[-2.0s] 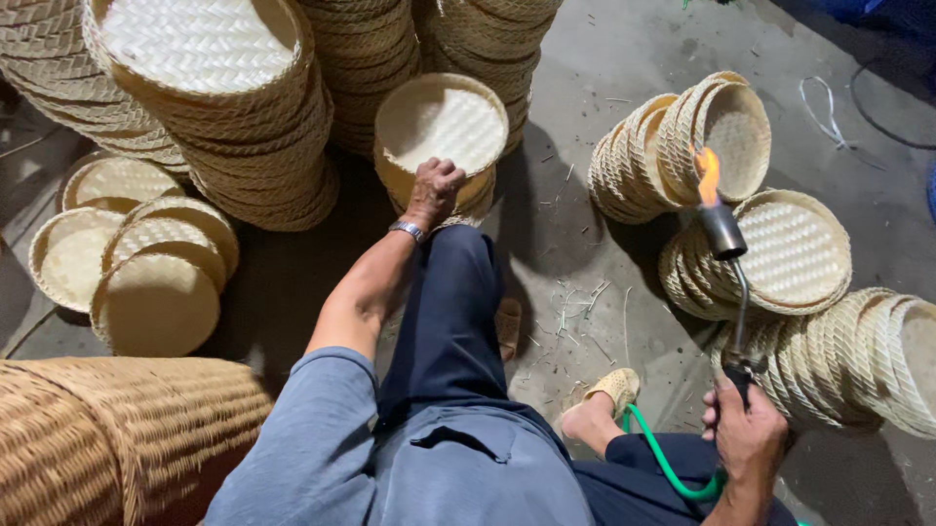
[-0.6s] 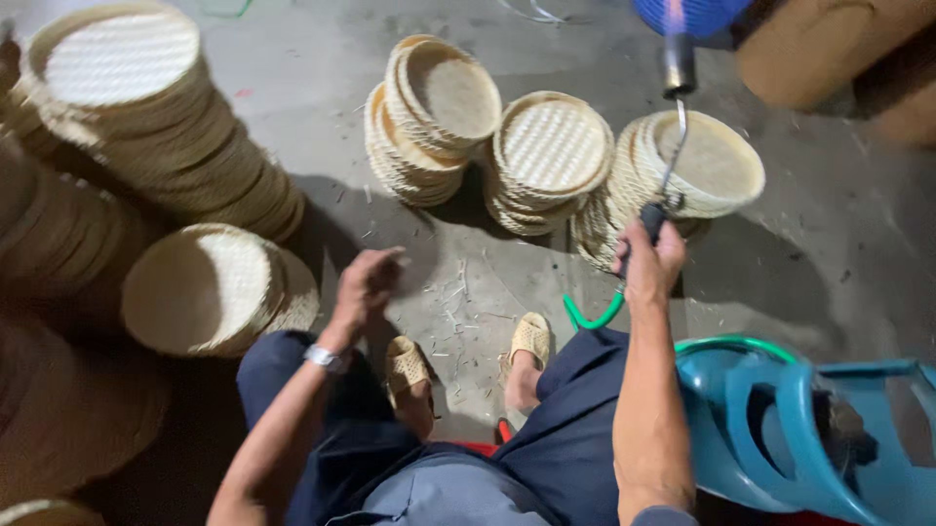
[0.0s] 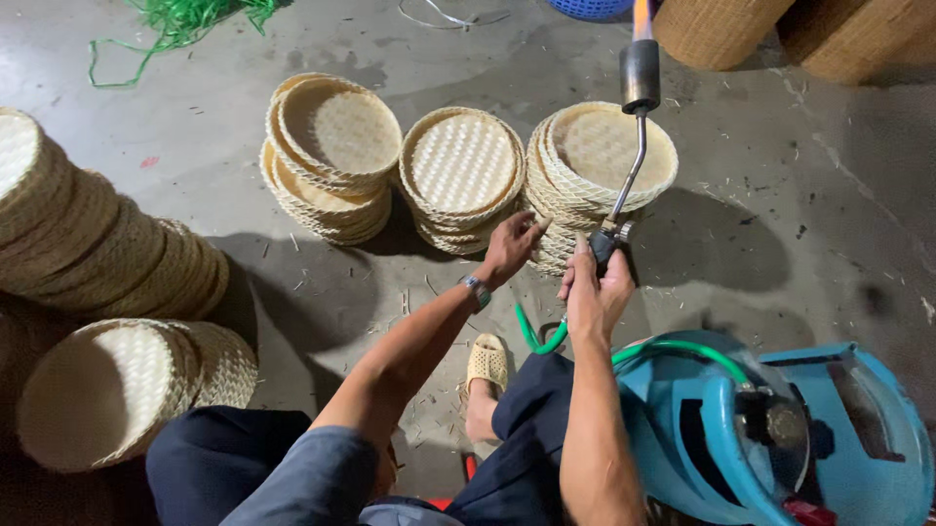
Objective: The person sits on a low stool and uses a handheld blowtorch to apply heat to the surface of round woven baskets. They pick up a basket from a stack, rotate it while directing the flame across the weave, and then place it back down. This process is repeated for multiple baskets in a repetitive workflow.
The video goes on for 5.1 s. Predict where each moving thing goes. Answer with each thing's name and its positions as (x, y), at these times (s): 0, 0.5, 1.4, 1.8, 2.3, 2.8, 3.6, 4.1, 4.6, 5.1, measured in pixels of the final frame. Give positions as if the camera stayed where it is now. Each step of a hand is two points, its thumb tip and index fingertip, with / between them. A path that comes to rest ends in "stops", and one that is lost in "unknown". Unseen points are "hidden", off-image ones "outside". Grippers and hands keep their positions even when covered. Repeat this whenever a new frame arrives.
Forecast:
gas blowtorch with green hose: (638, 164) (629, 155) (582, 160) (503, 191) (375, 335) (352, 331) (347, 301) (341, 296) (334, 300) (329, 297)
round woven basket: (462, 164) (462, 152) (414, 263) (296, 278) (186, 277) (179, 279) (218, 295) (228, 303) (259, 313) (276, 313)
left hand: (546, 223)/(535, 218) (454, 193)/(416, 195) (411, 325)/(409, 322) (304, 345)/(301, 344) (231, 344)/(225, 340) (227, 346)/(219, 344) (240, 361)/(234, 355) (233, 371)/(228, 360) (241, 371)/(238, 359) (259, 365)/(252, 351)
right hand: (580, 242)/(579, 257) (576, 238)/(576, 252) (554, 246)/(555, 253) (507, 262)/(511, 280) (423, 393)/(436, 390) (399, 393)/(421, 391) (393, 359)/(411, 357) (389, 354)/(408, 360) (376, 351)/(401, 356) (369, 353)/(395, 352)

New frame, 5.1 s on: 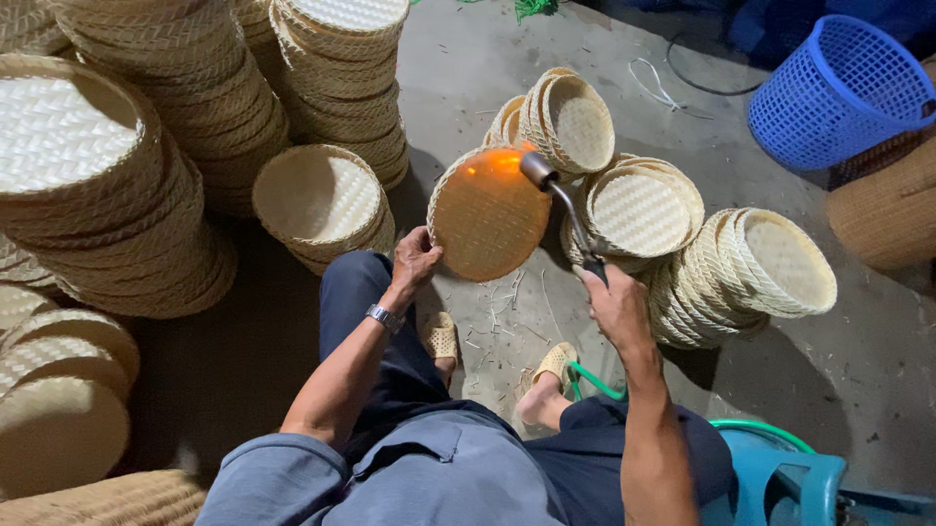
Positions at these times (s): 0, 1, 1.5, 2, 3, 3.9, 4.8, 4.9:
gas blowtorch with green hose: (573, 218) (558, 265) (618, 220) (649, 217) (631, 248) (565, 245) (568, 286) (579, 273)
round woven basket: (488, 213) (463, 179) (490, 202) (528, 241) (536, 277) (498, 240) (462, 185) (462, 184)
left hand: (438, 246)/(438, 234) (439, 240)/(435, 236) (469, 272)/(466, 258) (504, 314)/(509, 301) (468, 271)/(474, 267) (457, 266)/(455, 252) (432, 237)/(423, 227) (425, 231)/(418, 220)
right hand: (580, 273)/(589, 287) (561, 322)/(563, 337) (568, 288)/(575, 295) (583, 280)/(596, 280) (620, 309)/(625, 322) (576, 305)/(595, 311) (588, 337)/(604, 345) (590, 334)/(606, 345)

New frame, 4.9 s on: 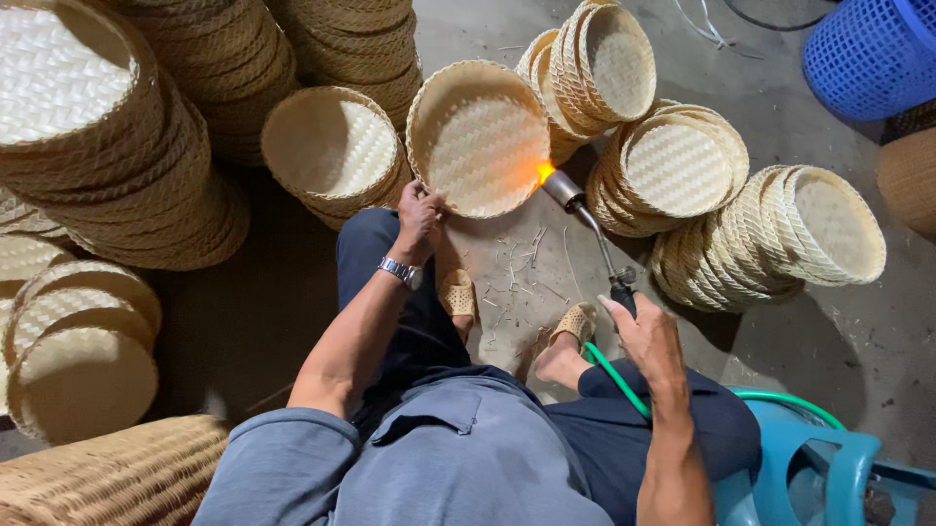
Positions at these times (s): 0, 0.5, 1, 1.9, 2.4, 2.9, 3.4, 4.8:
gas blowtorch with green hose: (600, 238) (614, 230) (612, 198) (643, 235) (593, 232) (589, 210) (610, 210) (602, 242)
round woven basket: (477, 139) (490, 149) (506, 176) (493, 242) (521, 193) (520, 184) (512, 172) (479, 109)
left hand: (436, 189)/(429, 176) (437, 186)/(430, 169) (450, 189)/(440, 156) (502, 254)/(504, 250) (488, 176)/(487, 164) (464, 167)/(473, 164) (444, 158)/(455, 156) (399, 131)/(409, 141)
right hand: (607, 303)/(622, 314) (620, 293)/(629, 307) (617, 257)/(630, 277) (637, 301)/(639, 319) (605, 304)/(610, 316) (596, 282)/(608, 294) (608, 279)/(615, 295) (604, 311)/(608, 323)

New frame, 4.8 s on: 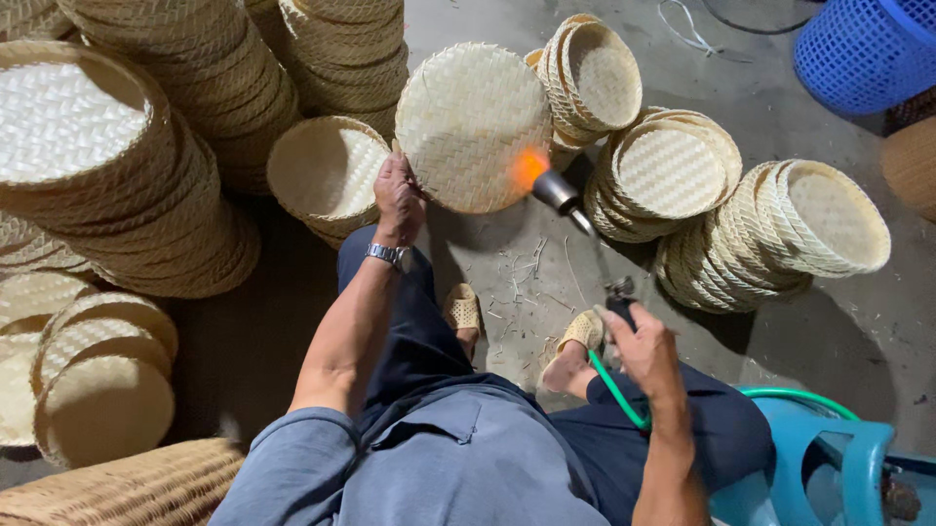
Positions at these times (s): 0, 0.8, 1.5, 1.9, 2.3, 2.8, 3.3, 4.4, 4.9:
gas blowtorch with green hose: (597, 248) (600, 219) (574, 218) (562, 233) (567, 253) (604, 218) (646, 215) (801, 200) (852, 181)
round woven basket: (472, 129) (504, 163) (487, 181) (484, 179) (464, 151) (488, 165) (333, 118) (318, 157) (341, 162)
left hand: (397, 155)/(407, 164) (436, 154)/(449, 147) (468, 173)/(479, 166) (454, 164)/(463, 151) (420, 148)/(430, 132) (436, 155)/(446, 139) (372, 155)/(376, 151) (360, 202)/(354, 177) (542, 199)/(539, 192)
right hand: (604, 315)/(610, 328) (620, 292)/(626, 302) (597, 286)/(612, 275) (592, 299)/(598, 293) (599, 317)/(600, 314) (620, 283)/(624, 297) (644, 287)/(646, 300) (738, 266)/(743, 273) (773, 234)/(775, 241)

